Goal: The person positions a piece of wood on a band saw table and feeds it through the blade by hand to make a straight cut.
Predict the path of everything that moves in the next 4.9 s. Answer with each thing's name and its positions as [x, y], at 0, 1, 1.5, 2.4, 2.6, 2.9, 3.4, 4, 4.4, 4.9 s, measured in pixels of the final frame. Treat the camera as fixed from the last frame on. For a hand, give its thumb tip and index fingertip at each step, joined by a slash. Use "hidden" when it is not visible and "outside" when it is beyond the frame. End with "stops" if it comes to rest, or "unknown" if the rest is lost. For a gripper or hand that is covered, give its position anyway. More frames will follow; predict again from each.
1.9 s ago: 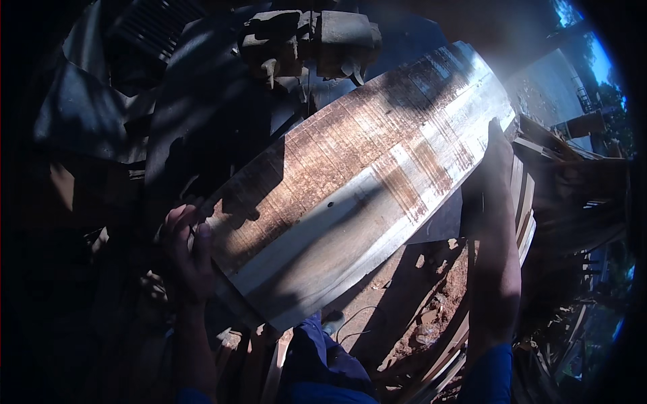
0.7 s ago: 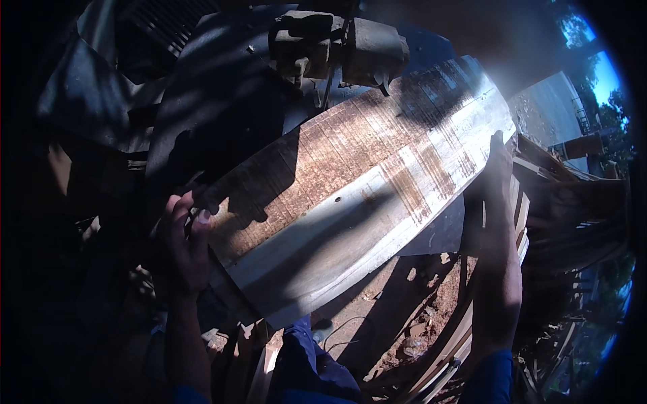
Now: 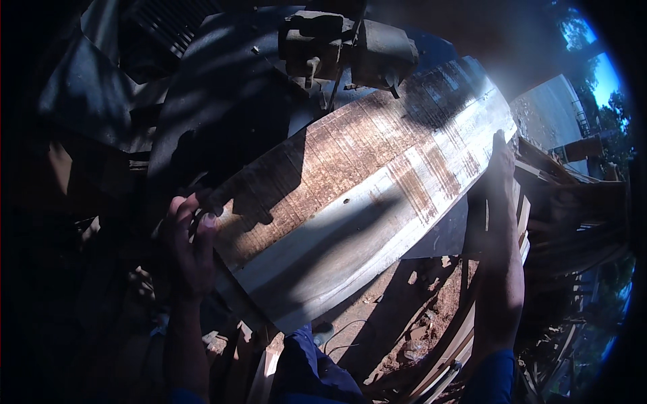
wide wooden board: [368, 183] [360, 181] [357, 180] [367, 177] [365, 177] [370, 176] [366, 177] [389, 174] [403, 151] [424, 136]
left hand: [206, 219]/[195, 199] [203, 216]/[199, 196] [200, 218]/[189, 198] [211, 213]/[197, 194] [212, 213]/[201, 195] [215, 210]/[209, 193] [208, 210]/[203, 192] [205, 238]/[177, 211] [176, 236]/[152, 217] [165, 244]/[141, 225]
right hand: [498, 131]/[489, 142] [491, 129]/[482, 140] [486, 128]/[478, 138] [497, 125]/[489, 134] [496, 124]/[488, 133] [498, 126]/[490, 136] [499, 125]/[490, 133] [486, 144]/[481, 152] [488, 131]/[494, 126] [496, 118]/[495, 115]

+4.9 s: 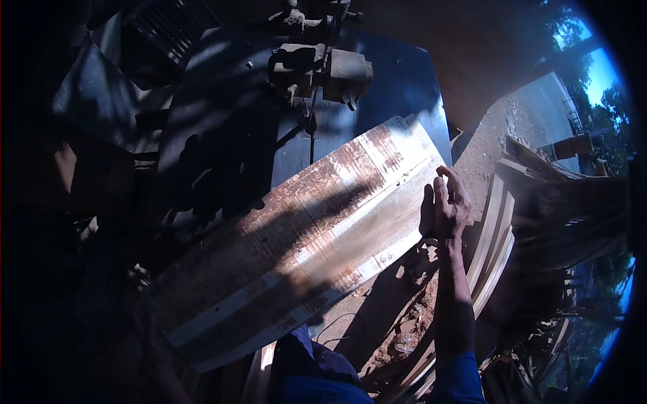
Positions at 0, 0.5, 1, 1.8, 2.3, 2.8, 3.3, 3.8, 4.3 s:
wide wooden board: [305, 240] [307, 225] [309, 219] [305, 218] [301, 203] [299, 201] stops
left hand: [149, 313]/[136, 294] [153, 297]/[135, 279] [157, 289]/[144, 274] [149, 303]/[138, 290] [141, 278]/[132, 263] [135, 276]/[128, 261] stops
right hand: [437, 180]/[441, 170] [429, 190]/[436, 173] [446, 194]/[455, 174] [427, 155]/[427, 143] [428, 147]/[429, 137] [424, 141]/[425, 133] stops

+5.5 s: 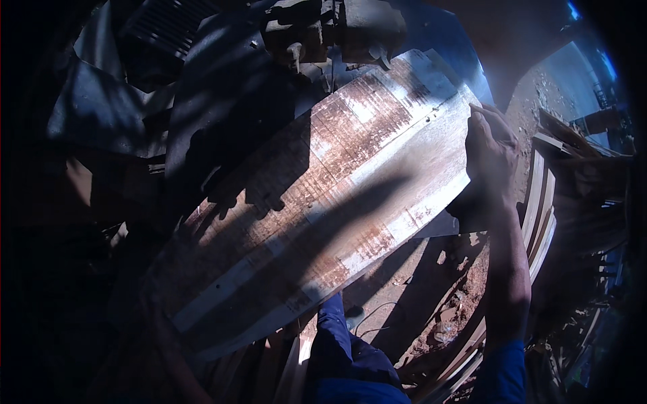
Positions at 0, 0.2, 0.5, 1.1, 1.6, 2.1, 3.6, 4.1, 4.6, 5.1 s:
left hand: [153, 298]/[145, 282] [153, 299]/[147, 284] [154, 298]/[146, 282] [158, 301]/[146, 285] [160, 305]/[150, 289] [162, 308]/[152, 290] [165, 314]/[155, 294] [171, 317]/[157, 299] [172, 321]/[159, 303] [177, 325]/[163, 309]

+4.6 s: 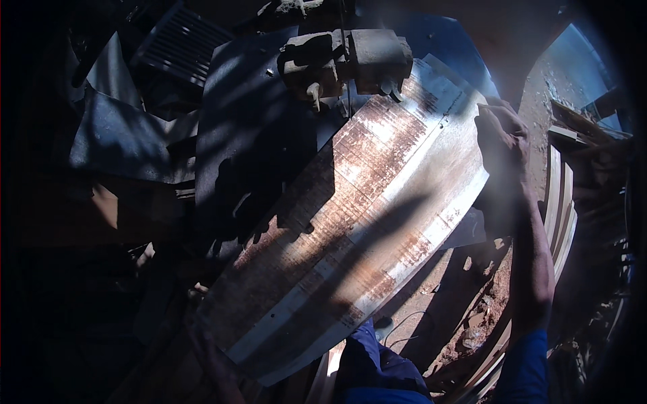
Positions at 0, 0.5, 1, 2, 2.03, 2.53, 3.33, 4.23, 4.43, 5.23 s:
wide wooden board: [351, 219] [357, 218] [358, 217] [358, 218] [358, 218] [357, 218] [357, 220] [357, 220] [349, 227] [377, 279]
left hand: [205, 334]/[193, 318] [211, 338]/[197, 324] [212, 336]/[198, 322] [213, 336]/[199, 326] [213, 337]/[199, 326] [213, 336]/[199, 326] [212, 337]/[201, 323] [211, 334]/[200, 322] [213, 339]/[200, 325] [186, 225]/[182, 214]
right hand: [485, 111]/[482, 106] [483, 106]/[481, 104] [485, 104]/[482, 102] [486, 100]/[483, 99] [485, 100]/[482, 98] [484, 99]/[481, 97] [483, 97]/[481, 95] [483, 103]/[482, 97] [483, 112]/[479, 107] [525, 284]/[528, 272]

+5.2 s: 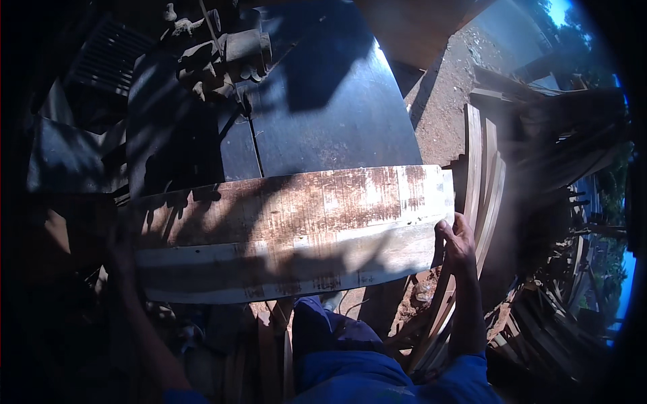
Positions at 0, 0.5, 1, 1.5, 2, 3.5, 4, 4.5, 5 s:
wide wooden board: [288, 234] [267, 225] [244, 214] [232, 224] [221, 205] [218, 167] [215, 166] stops
left hand: [127, 225]/[123, 216] [114, 199]/[100, 191] [143, 200]/[143, 198] [133, 200]/[132, 200] [127, 170]/[122, 172] [134, 146]/[122, 159] [123, 142]/[134, 152] [120, 140]/[129, 145] [121, 141]/[132, 158]
right hand: [439, 222]/[443, 212] [405, 279]/[406, 270] [367, 290]/[367, 274] [379, 305]/[379, 284] [356, 296]/[360, 264] [352, 245]/[344, 199] [358, 198]/[347, 184] [358, 191]/[346, 175] [358, 190]/[346, 170]

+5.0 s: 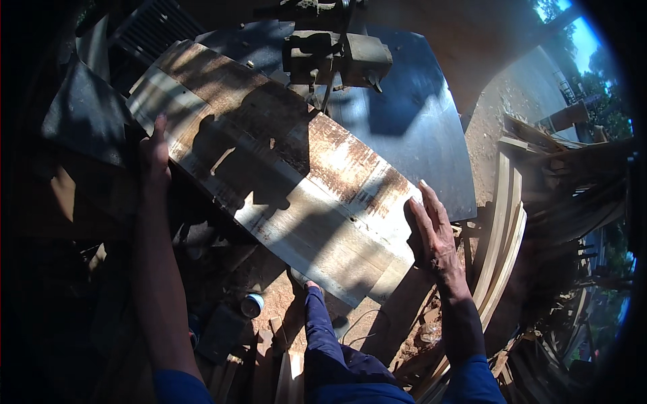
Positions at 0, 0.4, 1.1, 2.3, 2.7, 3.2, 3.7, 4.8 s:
left hand: [162, 115]/[167, 138] [165, 113]/[163, 137] [165, 112]/[158, 133] [167, 113]/[153, 130] [168, 113]/[157, 132] [164, 114]/[152, 133] [163, 114]/[156, 133] [165, 113]/[161, 129]
right hand: [412, 222]/[410, 200] [414, 226]/[414, 196] [418, 221]/[414, 194] [418, 219]/[414, 194] [416, 220]/[414, 193] [416, 226]/[416, 192] [418, 222]/[416, 191] [425, 218]/[417, 187]

